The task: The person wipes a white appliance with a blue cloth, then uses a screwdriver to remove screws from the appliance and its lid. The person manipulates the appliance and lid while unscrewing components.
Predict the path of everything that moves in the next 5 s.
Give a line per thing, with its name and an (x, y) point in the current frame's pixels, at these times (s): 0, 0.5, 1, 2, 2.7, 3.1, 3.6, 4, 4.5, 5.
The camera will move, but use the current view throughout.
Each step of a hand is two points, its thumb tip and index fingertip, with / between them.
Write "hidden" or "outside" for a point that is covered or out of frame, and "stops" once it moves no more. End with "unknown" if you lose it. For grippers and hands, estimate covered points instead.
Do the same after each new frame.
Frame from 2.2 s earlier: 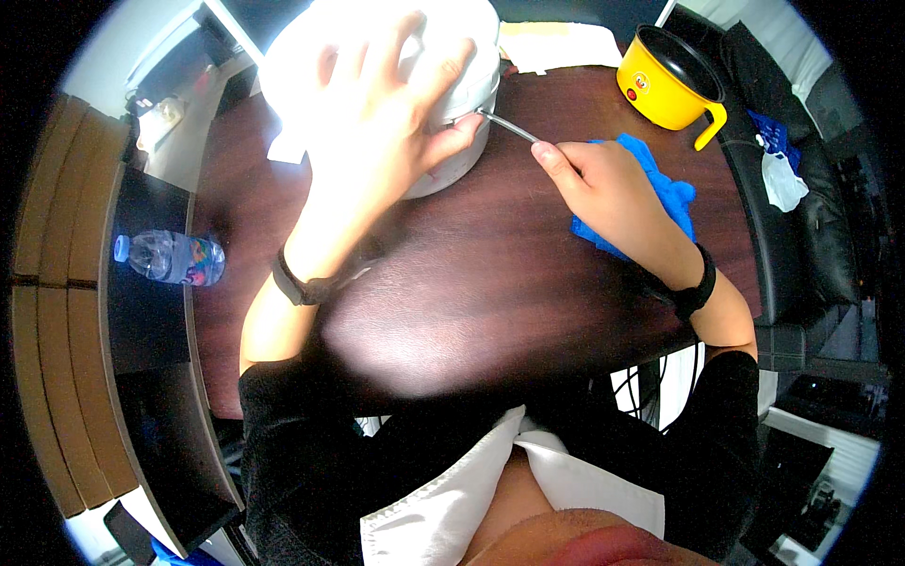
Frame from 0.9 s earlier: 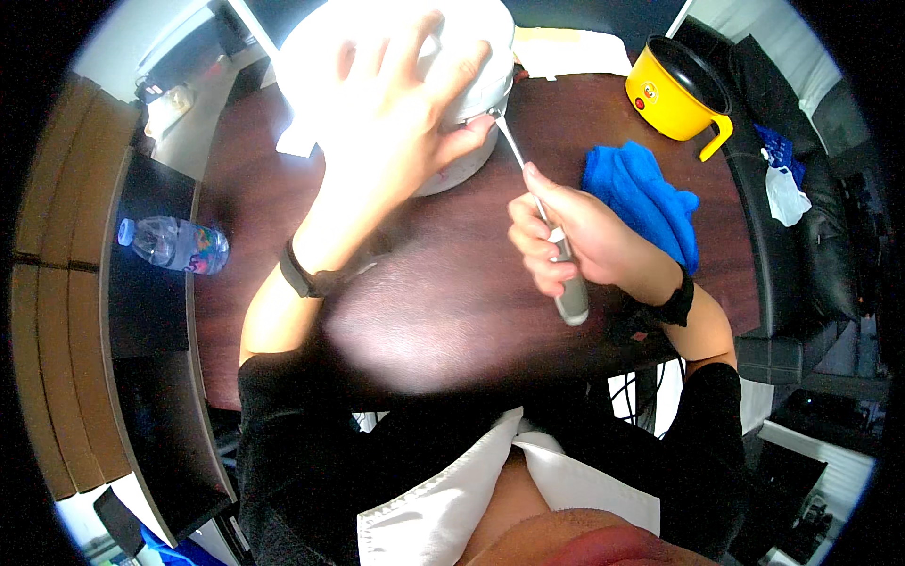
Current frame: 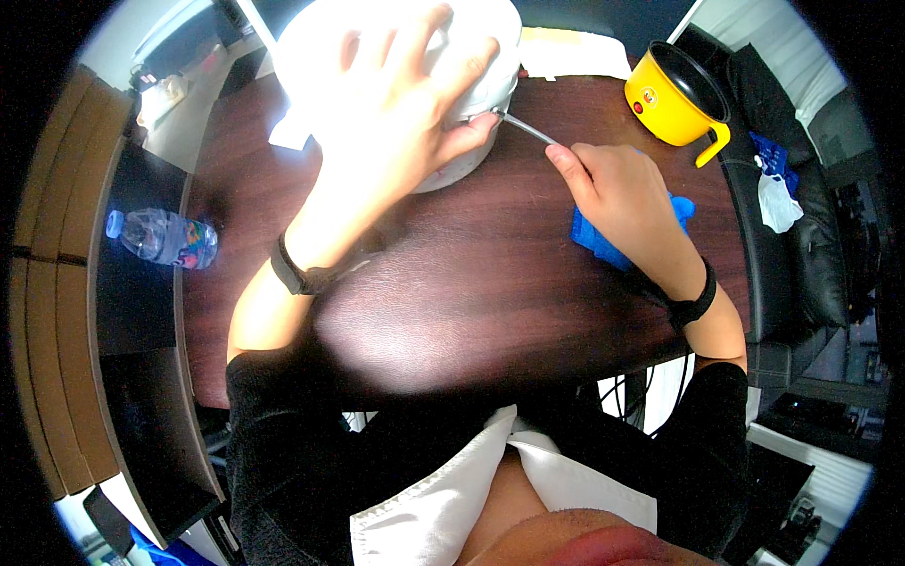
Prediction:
gray-handled screwdriver: (566, 151) (523, 230) (567, 157) (571, 174) (573, 147) (571, 148) (536, 222) (574, 147) (570, 138) (557, 153)
right hand: (550, 153)/(584, 181) (515, 164)/(528, 240) (551, 154)/(579, 190) (551, 177)/(583, 207) (556, 150)/(595, 179) (552, 147)/(592, 180) (525, 157)/(537, 237) (553, 144)/(590, 172) (549, 139)/(593, 169) (531, 144)/(565, 197)

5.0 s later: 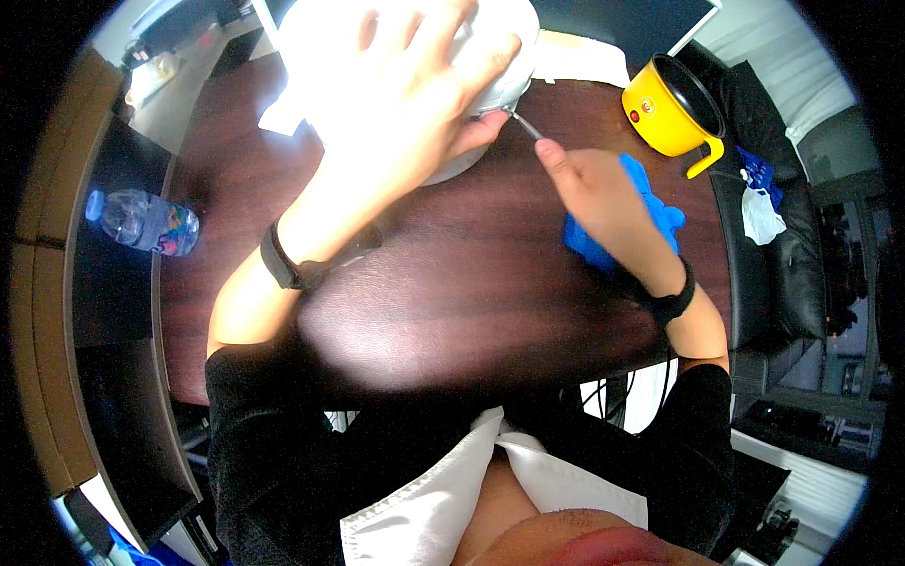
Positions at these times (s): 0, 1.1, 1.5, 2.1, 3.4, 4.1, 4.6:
gray-handled screwdriver: (560, 157) (566, 148) (561, 154) (567, 173) (535, 215) (565, 147) (568, 147)
right hand: (536, 146)/(563, 201) (549, 142)/(585, 187) (538, 144)/(571, 206) (546, 157)/(578, 212) (527, 155)/(551, 235) (541, 142)/(583, 182) (545, 139)/(586, 184)

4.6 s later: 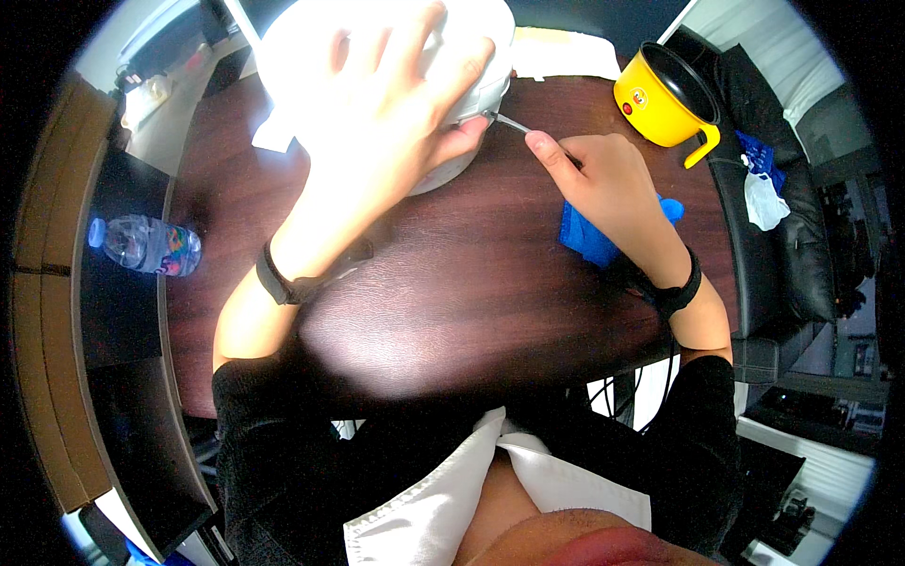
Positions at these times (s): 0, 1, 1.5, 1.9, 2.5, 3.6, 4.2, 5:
gray-handled screwdriver: (554, 146) (530, 205) (553, 148) (548, 175) (535, 212) (547, 168) (545, 198) (545, 171)
right hand: (529, 139)/(577, 182) (515, 143)/(545, 220) (528, 143)/(573, 183) (518, 138)/(560, 203) (512, 148)/(554, 224) (514, 139)/(558, 199) (517, 164)/(549, 229) (509, 136)/(552, 198)

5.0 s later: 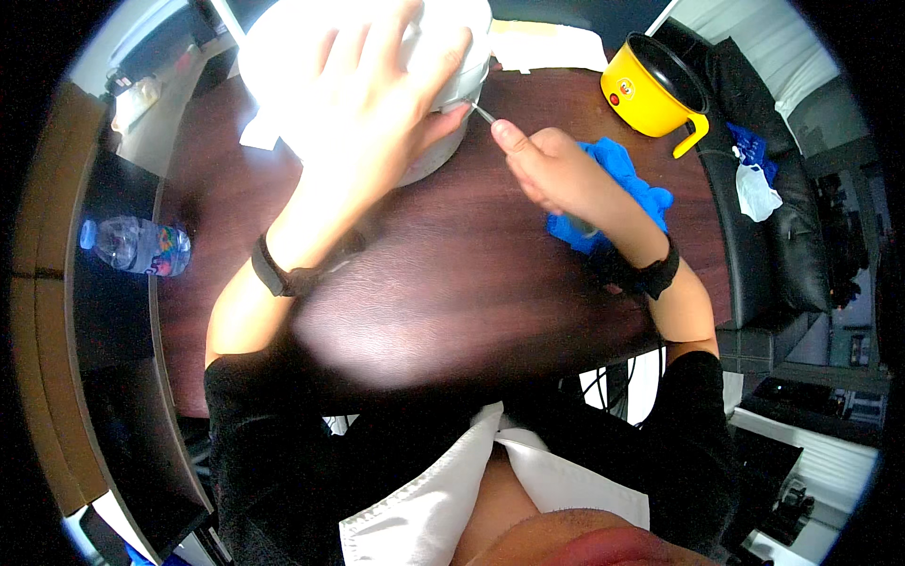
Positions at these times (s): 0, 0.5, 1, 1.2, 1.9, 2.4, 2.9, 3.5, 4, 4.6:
white rice cooker: (371, 81) (370, 74) (367, 80) (365, 81) (369, 68) (374, 66) (362, 72) (366, 63) stops
gray-handled screwdriver: (529, 160) (525, 173) (536, 129) (533, 124) (518, 183) (533, 122) (522, 117) (518, 160) (498, 182) (483, 196)
left hand: (441, 110)/(461, 32) (449, 100)/(476, 30) (442, 111)/(460, 33) (443, 106)/(463, 29) (442, 94)/(462, 26) (446, 97)/(467, 30) (430, 92)/(452, 24) (433, 94)/(449, 23) (425, 97)/outside (417, 88)/(423, 4)
right hand: (492, 125)/(538, 187) (494, 128)/(536, 196) (502, 121)/(555, 156) (499, 118)/(556, 155) (484, 108)/(533, 176) (489, 117)/(543, 136) (468, 114)/(530, 137) (469, 105)/(533, 163) (463, 106)/(502, 176) (459, 105)/(495, 177)

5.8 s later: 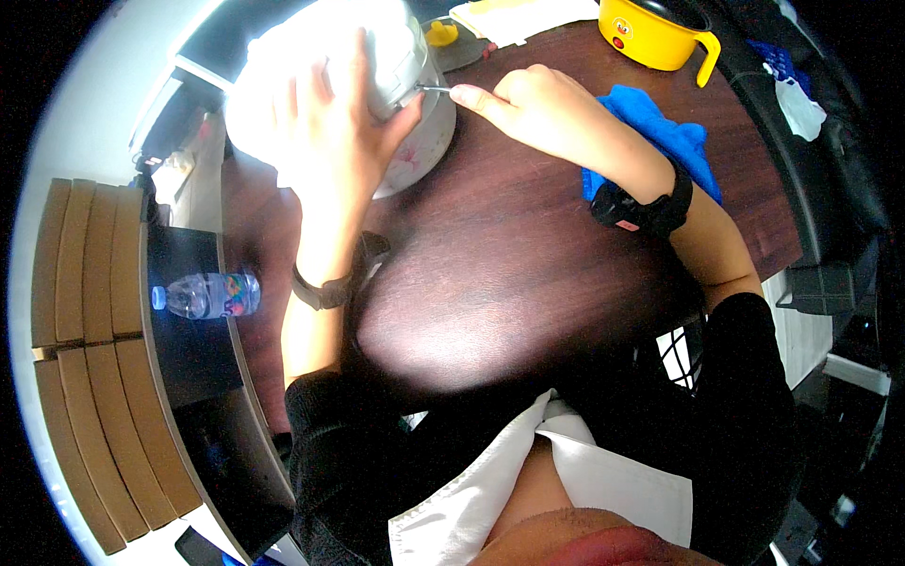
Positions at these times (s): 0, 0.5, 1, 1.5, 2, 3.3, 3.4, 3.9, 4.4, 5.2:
white rice cooker: (345, 95) (346, 98) (346, 93) (347, 93) (348, 92) (344, 102) (345, 101) (346, 92) (351, 82) (318, 109)
gray-handled screwdriver: (502, 102) (507, 125) (500, 148) (515, 118) (511, 95) (503, 92) (502, 92) (522, 121) (557, 98) (552, 109)
left hand: (416, 99)/(369, 27) (414, 98)/(372, 30) (412, 96)/(369, 31) (413, 97)/(370, 30) (409, 93)/(368, 29) (411, 99)/(374, 31) (412, 98)/(375, 31) (406, 101)/(366, 34) (407, 89)/(353, 34) (316, 133)/(270, 91)
right hand: (453, 97)/(518, 117) (442, 95)/(516, 134) (438, 95)/(504, 145) (451, 90)/(523, 132) (458, 99)/(519, 106) (440, 96)/(509, 109) (440, 96)/(516, 113) (436, 96)/(522, 125) (529, 36)/(553, 87) (536, 58)/(543, 91)

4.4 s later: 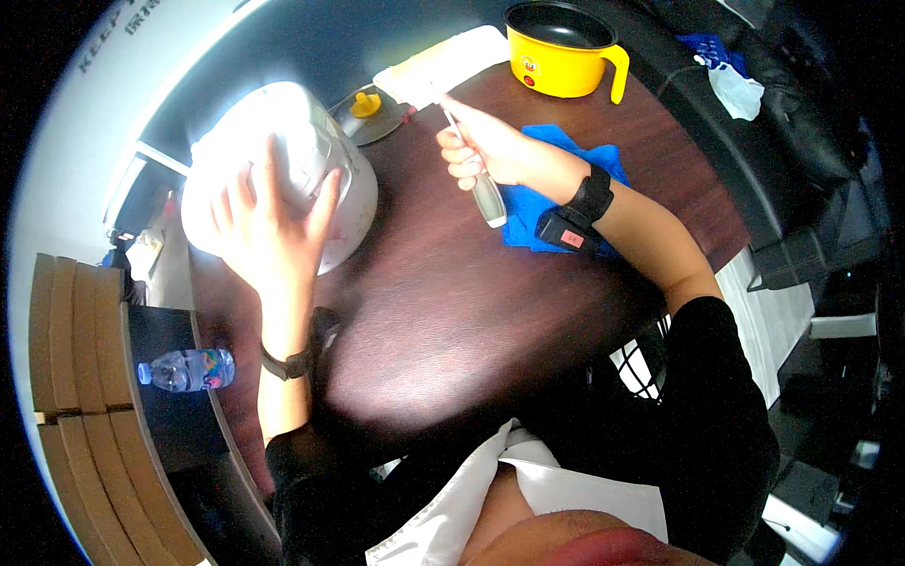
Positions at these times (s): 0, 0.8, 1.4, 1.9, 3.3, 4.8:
white rice cooker: (280, 177) (261, 197) (243, 199) (239, 203) (232, 198) (232, 198)
glass lid with yellow knob: (369, 115) (369, 115) (369, 115) (369, 115) (370, 124) (391, 141)
left hand: (329, 175)/(274, 134) (261, 220)/(217, 186) (254, 221)/(208, 181) (249, 213)/(214, 177) (370, 107)/(349, 120) (347, 138)/(400, 110)
right hand: (437, 97)/(464, 143) (453, 112)/(462, 145) (459, 124)/(469, 153) (460, 122)/(468, 153) (449, 125)/(455, 156) (440, 149)/(463, 163)

